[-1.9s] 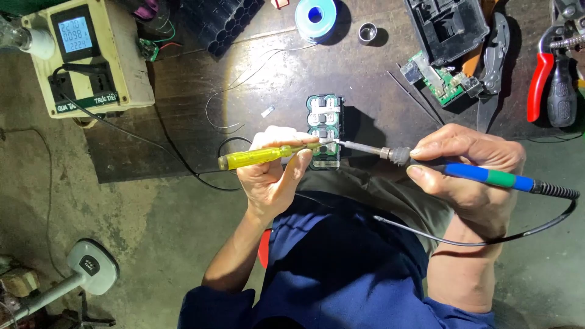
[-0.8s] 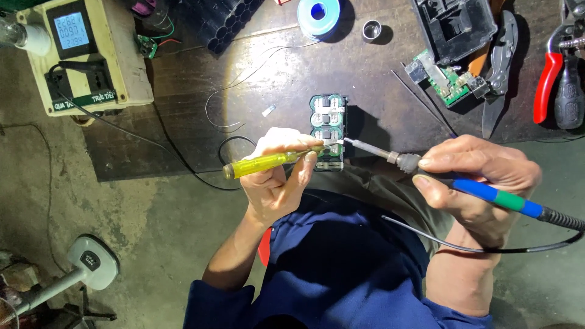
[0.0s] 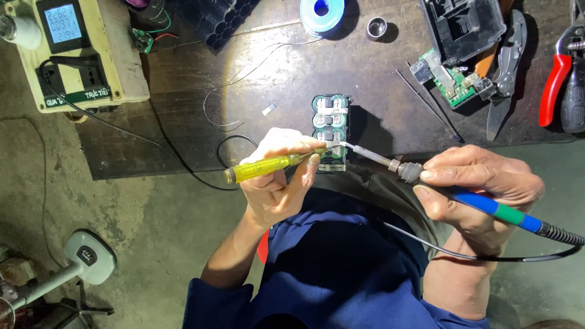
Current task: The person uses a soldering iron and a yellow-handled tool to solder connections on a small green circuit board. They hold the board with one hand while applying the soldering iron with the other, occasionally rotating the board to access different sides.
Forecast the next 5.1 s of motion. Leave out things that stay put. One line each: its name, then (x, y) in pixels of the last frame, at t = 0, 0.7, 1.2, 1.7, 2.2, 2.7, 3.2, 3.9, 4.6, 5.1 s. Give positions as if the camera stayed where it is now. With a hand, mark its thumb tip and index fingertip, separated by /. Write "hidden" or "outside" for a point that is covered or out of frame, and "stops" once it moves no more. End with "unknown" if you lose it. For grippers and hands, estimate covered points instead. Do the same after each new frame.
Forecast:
blue and green soldering iron: (453, 192) (452, 187) (452, 187) (452, 189) (450, 191) (445, 200) (444, 213) (467, 237) (455, 234) (454, 237)
yellow-handled screwdriver: (276, 164) (278, 165) (281, 172) (281, 175) (283, 175) (280, 168) (311, 144) (339, 146) (342, 149) (359, 159)
left hand: (315, 161)/(311, 148) (314, 162)/(312, 148) (318, 165)/(317, 155) (316, 164)/(315, 157) (317, 163)/(318, 157) (317, 162)/(316, 152) (334, 153)/(334, 140) (351, 152)/(344, 146) (347, 148)/(348, 144) (333, 144)/(346, 151)
right hand: (409, 190)/(431, 175) (416, 181)/(429, 172) (421, 184)/(428, 171) (419, 184)/(428, 171) (416, 187)/(426, 172) (409, 188)/(422, 181) (410, 194)/(421, 195) (427, 212)/(446, 225) (427, 230)/(442, 222) (418, 231)/(439, 223)

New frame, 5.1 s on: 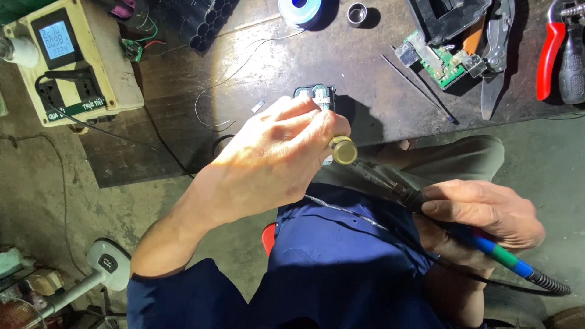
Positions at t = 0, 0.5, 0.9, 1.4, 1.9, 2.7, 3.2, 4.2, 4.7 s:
blue and green soldering iron: (446, 220) (440, 220) (427, 219) (416, 215) (414, 214) (417, 216) stops
yellow-handled screwdriver: (339, 146) (340, 143) (350, 143) (350, 144) (352, 144) (342, 140) (341, 131) (339, 123) (346, 126)
left hand: (314, 134)/(325, 138) (313, 134)/(334, 125) (320, 139)/(347, 137) (328, 141)/(346, 135) (334, 143)/(345, 138) (337, 141)/(342, 135) (337, 135)/(328, 137) (335, 132)/(330, 136) (342, 133)/(332, 134)
right hand: (409, 216)/(431, 207) (402, 211)/(422, 206) (382, 200)/(399, 202) (374, 195)/(389, 194) (373, 198)/(386, 192) (374, 195)/(392, 193) (377, 191)/(393, 191) (376, 197)/(392, 190) (376, 195)/(394, 192)

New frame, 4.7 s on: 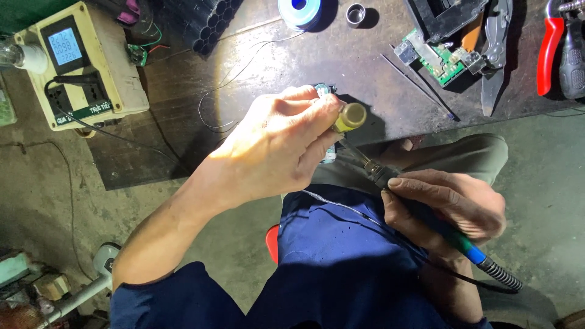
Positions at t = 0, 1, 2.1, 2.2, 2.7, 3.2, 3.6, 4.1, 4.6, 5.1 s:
blue and green soldering iron: (420, 208) (418, 209) (440, 180) (437, 179) (438, 175) (436, 176) (437, 178) (434, 182) (432, 187) (427, 193)
left hand: (340, 129)/(331, 130) (338, 130)/(324, 135) (336, 128)/(320, 133) (333, 130)/(317, 134) (335, 132)/(322, 136) stops
right hand: (376, 191)/(393, 187) (377, 192)/(391, 185) (403, 163)/(412, 157) (396, 164)/(413, 160) (404, 168)/(417, 150) (393, 161)/(415, 154) (399, 165)/(414, 155) (390, 167)/(415, 173) (390, 172)/(411, 169) (386, 172)/(401, 168)

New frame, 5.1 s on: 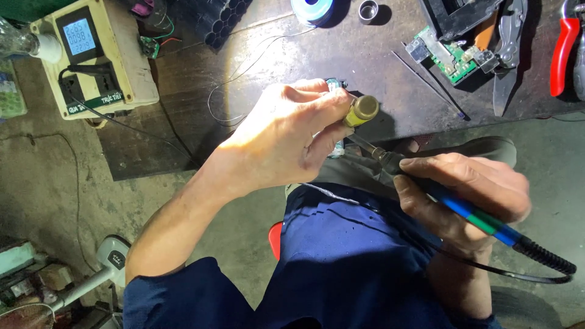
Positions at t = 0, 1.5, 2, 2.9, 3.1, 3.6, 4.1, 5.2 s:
blue and green soldering iron: (433, 190) (431, 196) (435, 195) (464, 210) (492, 227) (528, 227) (517, 236) (514, 232)
yellow-handled screwdriver: (355, 117) (355, 117) (355, 117) (352, 125) (350, 125) (344, 128) (348, 136) (350, 137)
left hand: (344, 125)/(331, 130) (347, 126)/(332, 129) (345, 126)/(330, 131) (351, 129)/(355, 125) (351, 129)/(353, 125) (330, 123)/(357, 114) (321, 125)/(363, 113) (338, 117)/(360, 115)
right hand: (393, 169)/(408, 164) (393, 170)/(404, 167) (399, 163)/(408, 166) (420, 185)/(437, 176) (451, 201)/(469, 194) (532, 239)/(535, 224) (504, 225)/(501, 224) (520, 231)/(497, 227)

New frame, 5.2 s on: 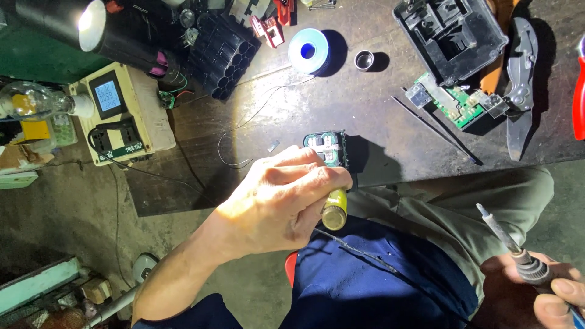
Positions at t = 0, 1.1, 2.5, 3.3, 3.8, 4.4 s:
blue and green soldering iron: (546, 287) (552, 295) (540, 296) (553, 305) (560, 298) (573, 310)
yellow-handled screwdriver: (335, 203) (336, 202) (336, 195) (328, 191) (363, 118) (404, 113)
left hand: (325, 181)/(343, 183) (322, 186)/(335, 184) (330, 195)/(339, 189) (333, 199)/(334, 197) (365, 163)/(362, 152) (321, 161)/(287, 130)
right hand: (553, 288)/(526, 279) (533, 272)/(555, 301) (523, 267)/(536, 316) (566, 325)/(567, 313) (577, 316)/(580, 303) outside/(584, 300)

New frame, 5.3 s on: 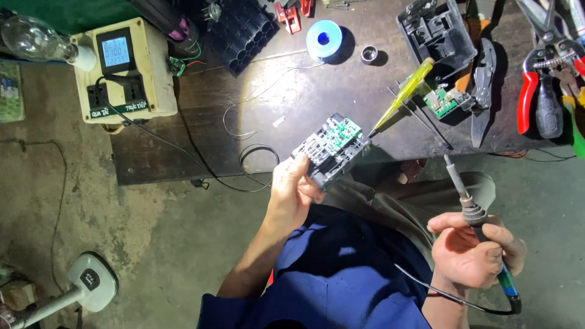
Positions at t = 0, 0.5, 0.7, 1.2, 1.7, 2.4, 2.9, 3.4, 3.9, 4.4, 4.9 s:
blue and green soldering iron: (480, 231) (428, 168) (405, 155) (392, 141) (394, 136) (399, 143) (398, 172) (394, 167) (384, 166) (370, 158) (408, 185)
battery pack with green circuit board: (331, 151) (335, 158) (332, 155) (329, 150) (328, 152) (329, 151) (318, 148) (320, 145) (319, 140) (309, 135) (314, 135)
left hand: (307, 158)/(319, 161) (298, 148)/(324, 156) (290, 142)/(327, 165) (285, 147)/(336, 170) (295, 181)/(295, 177) (309, 172)/(310, 168) (304, 177)/(312, 175) (304, 176)/(313, 175) (312, 167)/(297, 158) (310, 160)/(283, 145) (314, 164)/(288, 149)
right hand: (478, 217)/(494, 234) (427, 195)/(432, 174) (361, 177)/(404, 155) (348, 164)/(391, 141) (352, 162)/(397, 134) (362, 168)/(406, 141) (355, 186)/(397, 178) (354, 181)/(397, 171) (347, 179)/(386, 172) (333, 173)/(370, 160) (418, 201)/(415, 188)

